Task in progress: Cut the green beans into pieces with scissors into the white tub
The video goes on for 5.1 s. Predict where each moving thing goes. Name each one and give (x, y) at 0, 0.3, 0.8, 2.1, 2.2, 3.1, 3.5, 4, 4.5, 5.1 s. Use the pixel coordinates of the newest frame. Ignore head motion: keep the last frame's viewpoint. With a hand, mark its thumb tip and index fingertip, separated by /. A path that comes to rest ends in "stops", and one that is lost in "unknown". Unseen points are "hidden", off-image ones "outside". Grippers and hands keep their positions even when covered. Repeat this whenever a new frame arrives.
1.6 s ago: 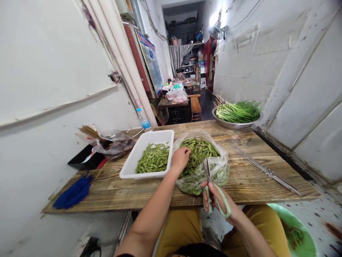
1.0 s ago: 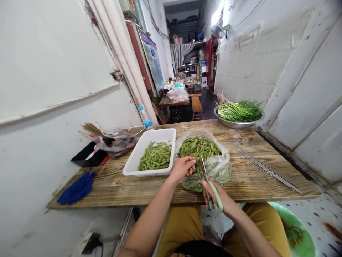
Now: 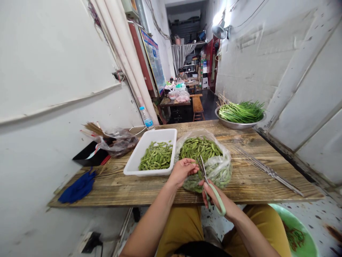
green bean pod: hidden hidden hidden hidden hidden hidden (195, 158) (192, 161) (196, 165) (193, 161)
left hand: (198, 164)/(195, 163) (200, 166)/(197, 165) (177, 158)/(177, 156) (199, 164)/(193, 165) (200, 165)/(194, 167) (192, 162)/(196, 161) (197, 163)/(197, 156) (193, 162)/(194, 160) (198, 167)/(199, 166) (197, 158)/(192, 162)
right hand: (203, 182)/(202, 188) (201, 182)/(203, 190) (211, 178)/(205, 181) (205, 184)/(203, 190) (205, 184)/(203, 191) (209, 183)/(205, 186) (206, 184)/(203, 189) (205, 184)/(203, 189) (203, 185)/(203, 189) (207, 182)/(202, 187)

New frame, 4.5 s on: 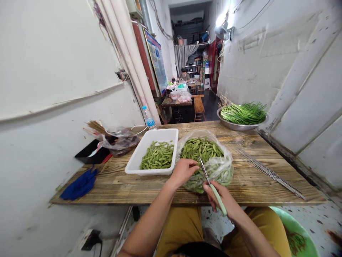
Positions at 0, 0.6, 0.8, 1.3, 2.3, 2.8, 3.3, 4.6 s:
left hand: (199, 167)/(201, 167) (199, 158)/(194, 162) (201, 160)/(196, 163) (200, 163)/(197, 168) (201, 162)/(199, 165) (204, 168)/(199, 167) (203, 167)/(197, 166) (177, 150)/(177, 148)

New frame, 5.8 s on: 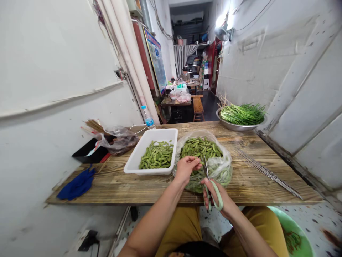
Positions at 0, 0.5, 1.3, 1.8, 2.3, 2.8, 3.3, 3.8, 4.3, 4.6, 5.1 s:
green bean pod: hidden hidden hidden hidden (196, 160) (198, 167) (196, 162) (180, 156) hidden hidden hidden
left hand: (201, 159)/(198, 159) (200, 162)/(199, 159) (176, 148)/(176, 145) (187, 152)/(189, 149) (198, 158)/(196, 157) (203, 167)/(200, 168) (197, 158)/(192, 160) (181, 156)/(179, 155) (193, 153)/(193, 154) (199, 162)/(199, 161) (203, 166)/(198, 164)
right hand: (205, 179)/(203, 186) (204, 182)/(201, 186) (208, 181)/(202, 184) (209, 181)/(204, 186) (205, 181)/(204, 190) (202, 185)/(204, 190) (208, 181)/(202, 186) (208, 180)/(204, 185) (210, 182)/(204, 185) (206, 181)/(206, 189) (207, 182)/(205, 187)

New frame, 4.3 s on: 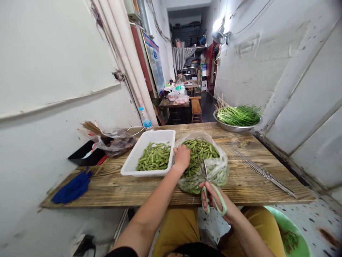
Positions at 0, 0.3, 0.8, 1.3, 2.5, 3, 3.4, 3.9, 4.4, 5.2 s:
green bean pod: hidden hidden hidden hidden (195, 161) (197, 167) (194, 165) (193, 170) hidden hidden
left hand: (191, 154)/(191, 156) (196, 163)/(196, 162) (200, 167)/(195, 165) (202, 168)/(195, 168) (196, 159)/(191, 158) (200, 165)/(198, 167) (196, 162)/(193, 162) (197, 168)/(194, 167) (172, 156)/(172, 150) (185, 162)/(187, 163)
right hand: (206, 182)/(201, 186) (203, 182)/(203, 190) (203, 183)/(202, 188) (201, 184)/(202, 193) (203, 181)/(202, 190) (199, 184)/(200, 191) (203, 184)/(200, 191) (198, 187)/(197, 191) (203, 183)/(199, 185) (200, 186)/(200, 196)

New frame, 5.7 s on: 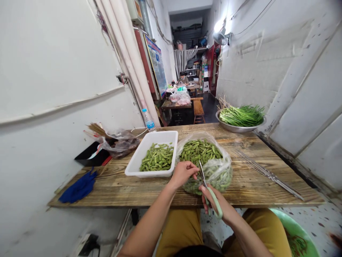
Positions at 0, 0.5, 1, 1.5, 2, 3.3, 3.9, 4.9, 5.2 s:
scissors with pale green handles: (207, 188) (207, 187) (207, 187) (206, 182) (204, 153) (207, 163) (209, 168) (214, 165) (216, 165)
green bean pod: (197, 170) (195, 168) (198, 170) (189, 165) hidden hidden hidden hidden hidden
left hand: (200, 169)/(198, 171) (197, 164)/(194, 165) (200, 168)/(197, 171) (188, 161)/(186, 163) (190, 148)/(191, 149) (194, 154)/(193, 153) (195, 156)/(197, 158) (174, 150)/(174, 144) (193, 150)/(196, 150)
right hand: (202, 187)/(200, 193) (202, 185)/(200, 190) (201, 186)/(200, 192) (199, 183)/(202, 188) (199, 150)/(200, 155) (199, 166)/(207, 171) (203, 172)/(205, 168) (208, 168)/(211, 171) (210, 166)/(211, 170)

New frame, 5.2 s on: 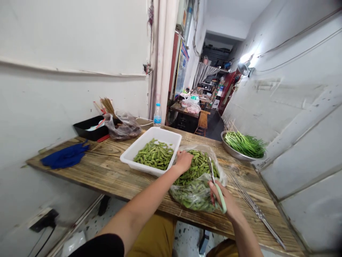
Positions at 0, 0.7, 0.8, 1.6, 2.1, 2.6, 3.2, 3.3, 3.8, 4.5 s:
scissors with pale green handles: (215, 183) (210, 186) (208, 187) (205, 190) (207, 192) (207, 195) (216, 190) (212, 191) (209, 190) (208, 190)
green bean pod: hidden (196, 166) (197, 168) (196, 170) (197, 171) (198, 177) hidden hidden hidden hidden
left hand: (193, 160)/(195, 161) (198, 166)/(197, 163) (201, 169)/(198, 166) (200, 171)/(197, 168) (200, 170)/(199, 170) (201, 175)/(197, 183) (192, 167)/(195, 169) (193, 168)/(196, 170) (199, 168)/(199, 167) (201, 170)/(197, 170)
right hand: (209, 183)/(207, 187) (204, 186)/(203, 186) (203, 187)/(202, 187) (200, 190)/(201, 194) (202, 193)/(202, 189) (202, 196)/(201, 194) (209, 189)/(207, 189) (207, 190)/(206, 189) (204, 191)/(204, 189) (203, 190)/(203, 190)

